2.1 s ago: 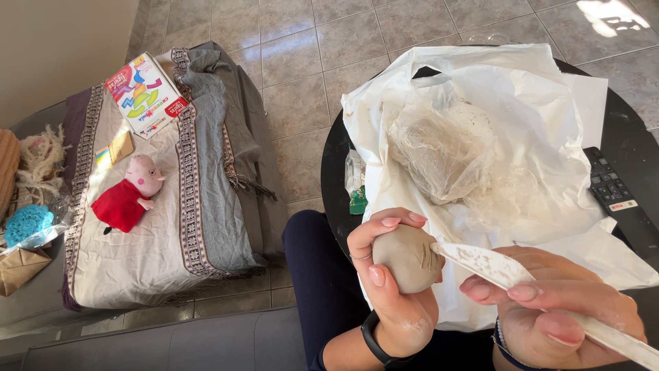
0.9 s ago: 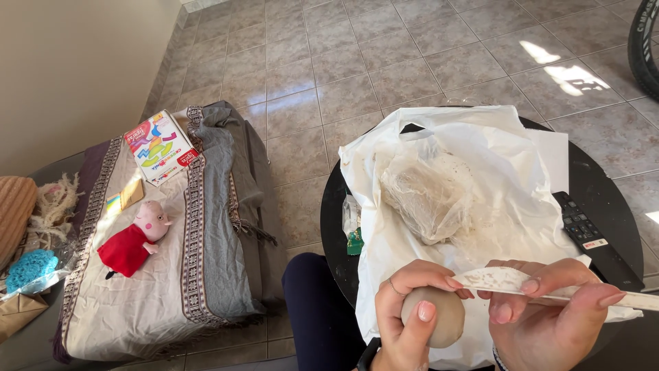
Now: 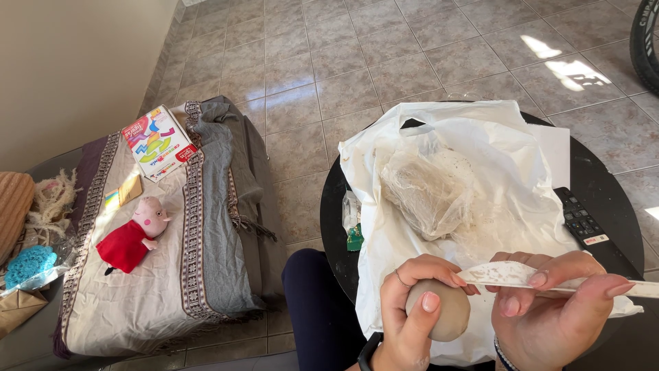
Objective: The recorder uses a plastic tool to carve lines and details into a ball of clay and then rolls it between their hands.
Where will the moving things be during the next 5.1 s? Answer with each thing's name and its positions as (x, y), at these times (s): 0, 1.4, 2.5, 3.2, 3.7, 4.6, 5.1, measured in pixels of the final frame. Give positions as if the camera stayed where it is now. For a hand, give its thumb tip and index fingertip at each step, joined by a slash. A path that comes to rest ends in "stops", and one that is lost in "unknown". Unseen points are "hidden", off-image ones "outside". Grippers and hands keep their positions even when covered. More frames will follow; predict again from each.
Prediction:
gray clay ball: (441, 310) (423, 297) (399, 282) (403, 291) (405, 286) (398, 265) (396, 272)
white plastic sculpting knife: (554, 282) (570, 276) (510, 327) (522, 323) (520, 325) (580, 290) (561, 286)
left hand: (433, 293)/(452, 281) (400, 276)/(424, 264) (380, 274)/(389, 250) (375, 279)/(398, 259) (383, 274)/(399, 255) (385, 266)/(403, 231) (401, 272)/(398, 245)
right hand: (636, 291)/(543, 301) (635, 281)/(563, 289) (559, 361)/(512, 325) (596, 370)/(534, 311) (550, 359)/(516, 328) (642, 327)/(570, 279) (629, 306)/(553, 280)

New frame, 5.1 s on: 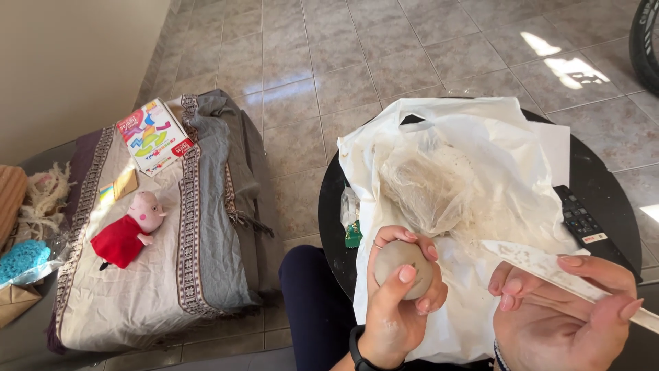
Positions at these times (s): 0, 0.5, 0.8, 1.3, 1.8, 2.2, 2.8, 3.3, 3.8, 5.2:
gray clay ball: (403, 267) (427, 265) (420, 257) (417, 259) (420, 261) (421, 260) (415, 263) (422, 262) (413, 257) (421, 258)
white plastic sculpting knife: (571, 281) (531, 280) (499, 293) (502, 289) (504, 290) (518, 278) (492, 289) (518, 282) (486, 283) (463, 306)
left hand: (408, 267)/(405, 240) (396, 270)/(422, 228) (390, 267)/(407, 222) (389, 272)/(404, 223) (393, 273)/(407, 226) (386, 269)/(407, 224) (388, 277)/(400, 229) (386, 273)/(409, 228) (379, 268)/(403, 222) (395, 269)/(412, 223)
right hand: (642, 302)/(563, 276) (562, 310)/(519, 249) (543, 338)/(481, 283) (538, 327)/(478, 274) (535, 322)/(480, 271) (533, 288)/(482, 249) (511, 331)/(469, 281) (534, 301)/(489, 253) (504, 318)/(457, 270) (459, 327)/(449, 310)

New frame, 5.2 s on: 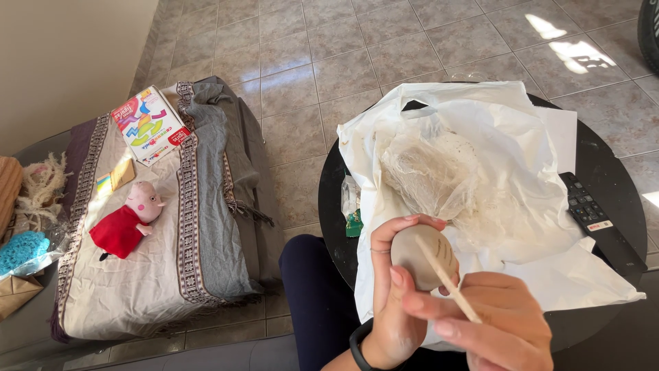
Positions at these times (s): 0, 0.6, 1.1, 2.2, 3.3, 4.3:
white plastic sculpting knife: (465, 307) (556, 286) (549, 295) (539, 321) (533, 323) (577, 294)
left hand: (394, 268)/(412, 219) (424, 289)/(421, 228) (441, 294)/(422, 232) (447, 289)/(419, 229) (419, 283)/(408, 224) (463, 314)/(430, 229)
right hand: (461, 329)/(451, 311) (593, 307)/(548, 280) (572, 315)/(550, 279) (537, 343)/(534, 304) (516, 339)/(519, 303) (638, 330)/(577, 292)

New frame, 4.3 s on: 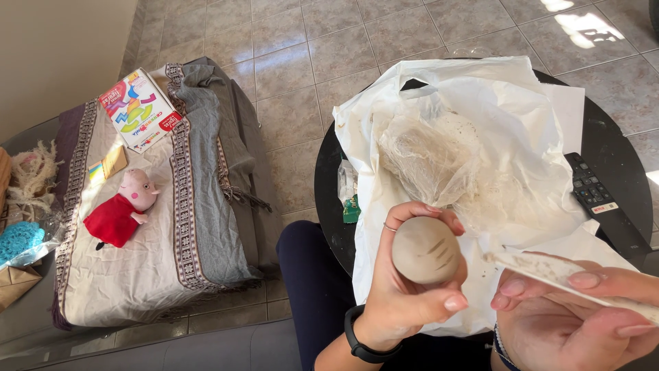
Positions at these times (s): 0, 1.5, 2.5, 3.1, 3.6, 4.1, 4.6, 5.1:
gray clay ball: (425, 250) (429, 252) (416, 249) (411, 261) (417, 261) (434, 265) (451, 275) (454, 276)
white plastic sculpting knife: (582, 284) (566, 314) (584, 280) (565, 263) (572, 268) (589, 289) (558, 281) (555, 282)
left hand: (462, 306)/(428, 219) (466, 288)/(424, 218) (399, 244)/(421, 212) (419, 262)/(418, 233) (382, 231)/(419, 225) (403, 228)/(453, 222) (427, 236)/(472, 248) (429, 241)/(470, 254)
right hand: (646, 322)/(581, 282) (535, 302)/(500, 289) (636, 316)/(581, 272) (598, 276)/(562, 255) (612, 281)/(572, 252) (612, 306)/(566, 276) (588, 292)/(539, 272) (581, 291)/(533, 271)

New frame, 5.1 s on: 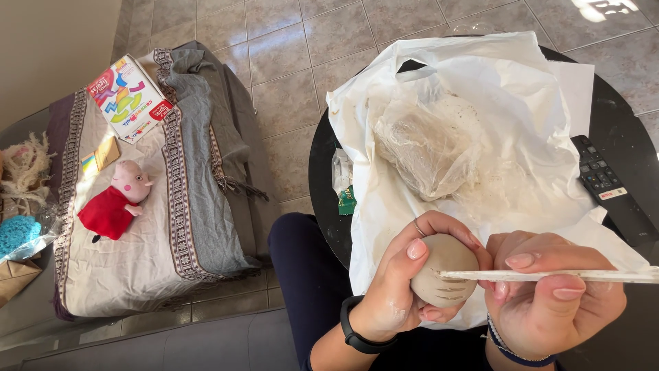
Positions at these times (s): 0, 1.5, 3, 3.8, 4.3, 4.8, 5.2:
gray clay ball: (444, 270) (438, 270) (434, 263) (422, 255) (409, 252) (406, 253) (418, 271)
white plastic sculpting knife: (549, 275) (542, 299) (559, 303) (549, 295) (540, 301) (539, 306) (554, 305)
left hand: (417, 234)/(462, 246) (413, 236)/(453, 237) (445, 274)/(443, 229) (416, 254)/(424, 219) (393, 250)/(408, 217) (384, 251)/(403, 214) (412, 274)/(427, 236)
right hand: (575, 285)/(527, 263) (549, 325)/(549, 294) (489, 296)/(591, 296) (565, 280)/(551, 261) (551, 288)/(550, 266) (544, 295)/(545, 270) (490, 291)/(579, 299)

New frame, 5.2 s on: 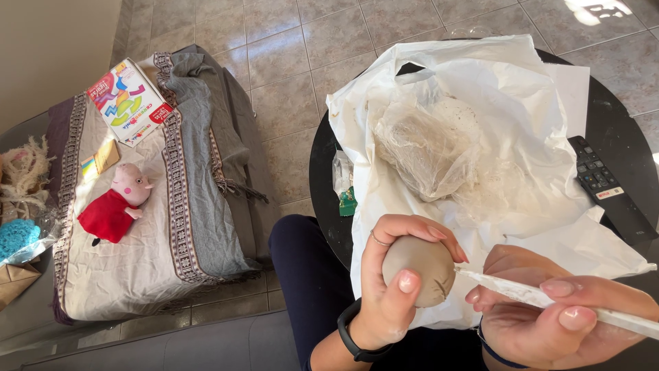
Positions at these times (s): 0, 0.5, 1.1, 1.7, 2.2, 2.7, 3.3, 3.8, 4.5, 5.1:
gray clay ball: (420, 270) (424, 272) (417, 267) (407, 263) (413, 262) (409, 265) (410, 264) (406, 257) stops
white plastic sculpting knife: (556, 303) (554, 303) (548, 307) (547, 308) (536, 309) (535, 311) (537, 294) (541, 327) (531, 313) (568, 312)
left hand: (414, 273)/(429, 236) (424, 275)/(433, 239) (409, 270)/(422, 233) (377, 254)/(410, 228) (372, 234)/(421, 228) (373, 250)/(416, 229) (377, 247)/(417, 228) (371, 240)/(410, 224) stops
right hand: (492, 289)/(580, 296) (498, 276)/(575, 300) (565, 301)/(558, 276) (583, 307)/(567, 276) (574, 334)/(518, 293) (559, 331)/(527, 291) (576, 318)/(525, 280) (540, 320)/(505, 311) (560, 346)/(522, 294) (621, 336)/(521, 313)

